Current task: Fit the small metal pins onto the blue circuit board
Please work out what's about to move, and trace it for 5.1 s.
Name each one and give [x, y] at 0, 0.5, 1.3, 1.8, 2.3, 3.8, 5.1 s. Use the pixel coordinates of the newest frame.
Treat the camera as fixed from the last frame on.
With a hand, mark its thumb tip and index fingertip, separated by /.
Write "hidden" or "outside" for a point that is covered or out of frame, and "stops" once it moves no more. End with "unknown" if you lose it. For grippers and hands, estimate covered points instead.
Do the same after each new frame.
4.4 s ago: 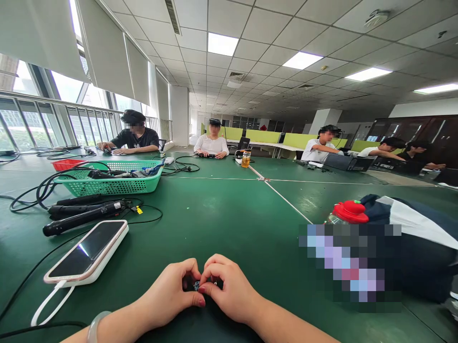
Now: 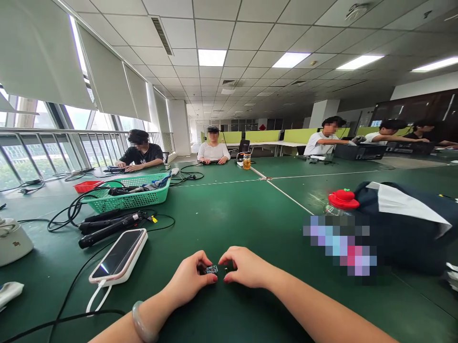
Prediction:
small blue circuit board: [211, 270] [212, 269] [212, 269] [212, 270] [212, 269] [208, 260] [209, 264]
small metal pin: [225, 269] [225, 268] [225, 268] [225, 267] [225, 267] hidden [213, 263]
left hand: [217, 278]/[210, 269] [217, 277]/[211, 269] [218, 276]/[211, 269] [218, 277]/[211, 269] [218, 277]/[211, 269] [215, 264]/[207, 260] [218, 272]/[207, 265]
right hand: [226, 281]/[220, 267] [224, 274]/[221, 275] [229, 265]/[230, 270] [231, 266]/[231, 273] [231, 262]/[231, 266] [218, 275]/[218, 275] [218, 265]/[216, 267]

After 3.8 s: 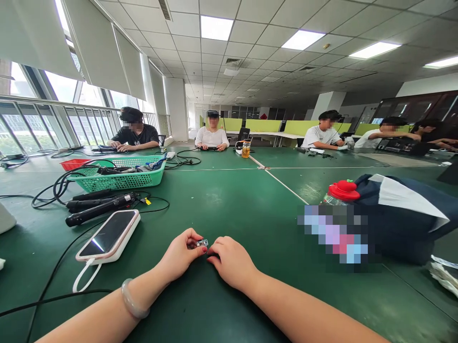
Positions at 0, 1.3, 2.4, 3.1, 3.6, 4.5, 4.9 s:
small blue circuit board: [202, 243] [203, 247] [204, 248] [205, 246] [207, 245] [174, 236] [163, 233]
left hand: [208, 247]/[200, 243] [211, 256]/[200, 248] [210, 257]/[199, 248] [210, 255]/[200, 248] [210, 246]/[215, 240] [157, 232]/[164, 229] [161, 234]/[163, 229]
right hand: [211, 257]/[211, 258] [212, 248]/[210, 251] [212, 248]/[210, 252] [211, 249]/[210, 243] [207, 251]/[209, 248] [220, 243]/[220, 243] [219, 246]/[218, 244]

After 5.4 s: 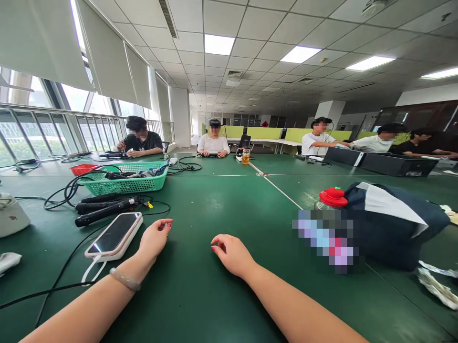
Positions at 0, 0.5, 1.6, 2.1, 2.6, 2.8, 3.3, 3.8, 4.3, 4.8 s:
small blue circuit board: [163, 230] [162, 227] [196, 234] [213, 240] [210, 241] [210, 240] [206, 237] [207, 239] [208, 241] [214, 243]
left hand: [171, 223]/[171, 222] [165, 226]/[163, 222] [196, 236]/[201, 239] [217, 241]/[218, 247] [218, 239]/[217, 244] [217, 238]/[216, 241] [212, 236]/[215, 233] [210, 238]/[213, 235] [210, 245]/[215, 233] [216, 249]/[221, 235]
right hand: [215, 246]/[213, 247] [214, 248]/[213, 249] [217, 245]/[214, 246] [216, 253]/[216, 239] [214, 254]/[217, 242] [215, 253]/[216, 241] [218, 250]/[216, 246] [217, 246]/[215, 249] [220, 245]/[213, 246] [219, 240]/[218, 238]

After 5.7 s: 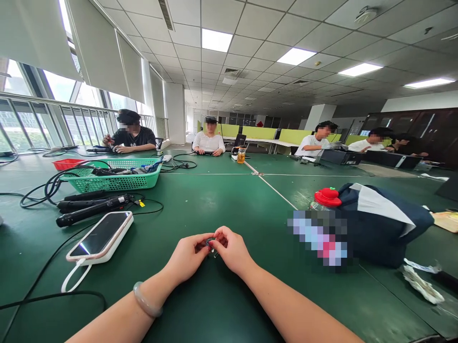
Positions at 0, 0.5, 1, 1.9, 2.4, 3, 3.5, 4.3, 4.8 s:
small blue circuit board: [210, 242] [208, 242] [204, 245] [201, 241] [202, 243] [201, 245] [198, 240] stops
left hand: [211, 247]/[217, 236] [211, 250]/[214, 235] [207, 249]/[214, 239] [205, 246]/[208, 239] [204, 247]/[207, 241] [203, 248]/[205, 242] [200, 241]/[201, 238] [200, 242]/[201, 240] [198, 239]/[200, 236]
right hand: [212, 242]/[214, 241] [212, 242]/[211, 248] [212, 246]/[208, 249] [211, 255]/[209, 258] [211, 253]/[210, 257] [210, 253]/[208, 257] [222, 234]/[234, 256] [230, 238]/[240, 252] [214, 226]/[216, 234]

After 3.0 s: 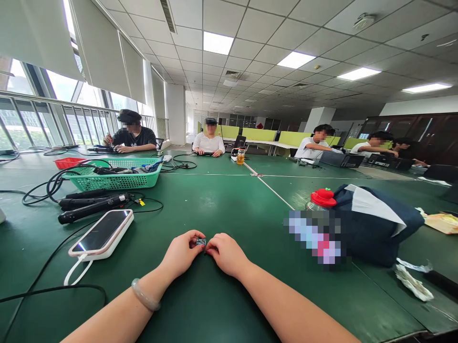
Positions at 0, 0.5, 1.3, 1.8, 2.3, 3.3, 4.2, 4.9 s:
small blue circuit board: [200, 242] [197, 237] [196, 238] [197, 236] [188, 225] [196, 236] [198, 241] [200, 241]
left hand: [202, 245]/[204, 239] [200, 238]/[200, 235] [199, 239]/[200, 237] [197, 236]/[199, 234] [190, 225]/[190, 223] [199, 237]/[200, 236] [199, 242]/[202, 235] [202, 245]/[201, 239]
right hand: [209, 250]/[207, 254] [220, 232]/[232, 254] [228, 236]/[238, 249] [213, 224]/[215, 232] [197, 257]/[191, 256] [282, 165]/[302, 152] [214, 250]/[213, 253] [215, 243]/[213, 249]

